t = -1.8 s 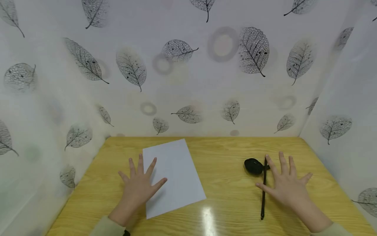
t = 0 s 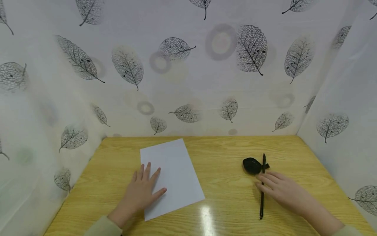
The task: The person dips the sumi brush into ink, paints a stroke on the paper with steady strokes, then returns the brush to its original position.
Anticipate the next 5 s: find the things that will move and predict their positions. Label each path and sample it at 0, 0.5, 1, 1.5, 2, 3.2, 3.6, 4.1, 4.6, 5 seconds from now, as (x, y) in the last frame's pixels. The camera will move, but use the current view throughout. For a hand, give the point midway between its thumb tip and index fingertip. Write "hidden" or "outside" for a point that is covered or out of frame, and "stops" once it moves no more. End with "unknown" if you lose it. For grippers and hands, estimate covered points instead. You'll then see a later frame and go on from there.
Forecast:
white paper sheet: (170, 176) (170, 177) (172, 176) (177, 174) (181, 174) (181, 169) (182, 169) (183, 168) (184, 168) (179, 167)
black sumi brush: (263, 186) (263, 186) (263, 187) (261, 185) (262, 181) (262, 175) (263, 173) (266, 171) stops
left hand: (162, 180) (163, 184) (166, 184) (170, 182) (175, 182) (173, 176) unknown
right hand: (261, 187) (260, 187) (262, 190) (260, 188) (261, 185) (263, 175) (264, 172) (267, 169) stops

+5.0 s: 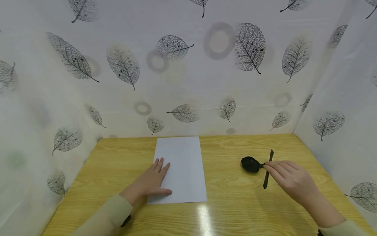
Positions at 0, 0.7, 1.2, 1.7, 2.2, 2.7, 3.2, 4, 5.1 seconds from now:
white paper sheet: (178, 168) (181, 171) (187, 173) (194, 172) (196, 172) (198, 173) stops
black sumi brush: (269, 168) (268, 167) (271, 165) (272, 159) (274, 158) (277, 158) (280, 157) (284, 151) (290, 154)
left hand: (170, 177) (175, 183) (181, 184) (188, 183) unknown
right hand: (269, 166) (268, 166) (268, 164) (269, 160) (271, 157) (273, 158) (277, 157) (284, 151) (290, 153)

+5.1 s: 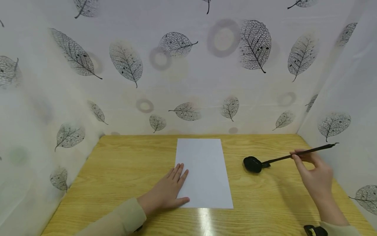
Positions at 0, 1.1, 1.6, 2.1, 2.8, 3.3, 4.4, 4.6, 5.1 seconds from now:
black sumi brush: (294, 155) (298, 154) (290, 153) (296, 153) (290, 154) (298, 153) (295, 148) (291, 146) (278, 142)
right hand: (294, 154) (297, 153) (289, 152) (296, 152) (290, 152) (297, 152) (294, 147) (290, 145) (277, 142)

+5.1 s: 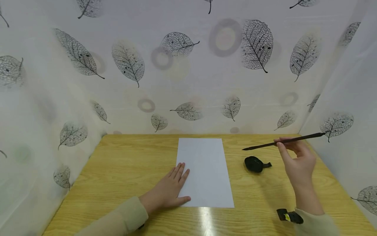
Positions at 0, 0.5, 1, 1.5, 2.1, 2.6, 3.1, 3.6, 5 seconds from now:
black sumi brush: (280, 142) (266, 139) (249, 140) (234, 141) (223, 145) (217, 147) (213, 148) stops
right hand: (279, 142) (264, 137) (248, 138) (235, 140) (222, 144) (216, 146) (211, 147) stops

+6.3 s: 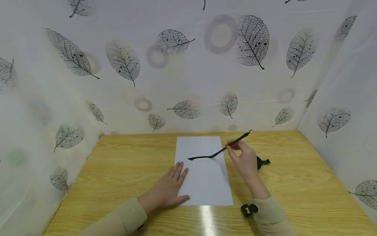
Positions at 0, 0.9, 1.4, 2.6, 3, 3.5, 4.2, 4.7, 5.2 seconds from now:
black sumi brush: (229, 146) (235, 148) (234, 147) (230, 146) (229, 145) (232, 142) (243, 140) (250, 145) (252, 156)
right hand: (228, 145) (234, 147) (233, 147) (228, 146) (228, 144) (230, 141) (241, 140) (248, 143) (252, 154)

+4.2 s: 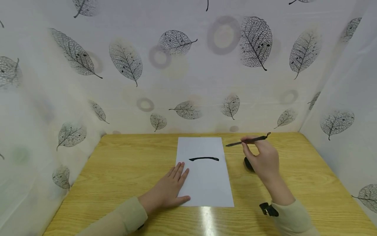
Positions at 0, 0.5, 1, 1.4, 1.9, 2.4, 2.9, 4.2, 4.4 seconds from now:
black sumi brush: (244, 142) (252, 146) (254, 158) (259, 165) (264, 172) (269, 177) (268, 180) (264, 182) (264, 182)
right hand: (243, 141) (250, 145) (254, 156) (259, 164) (264, 171) (270, 177) (269, 183) (263, 188) (263, 188)

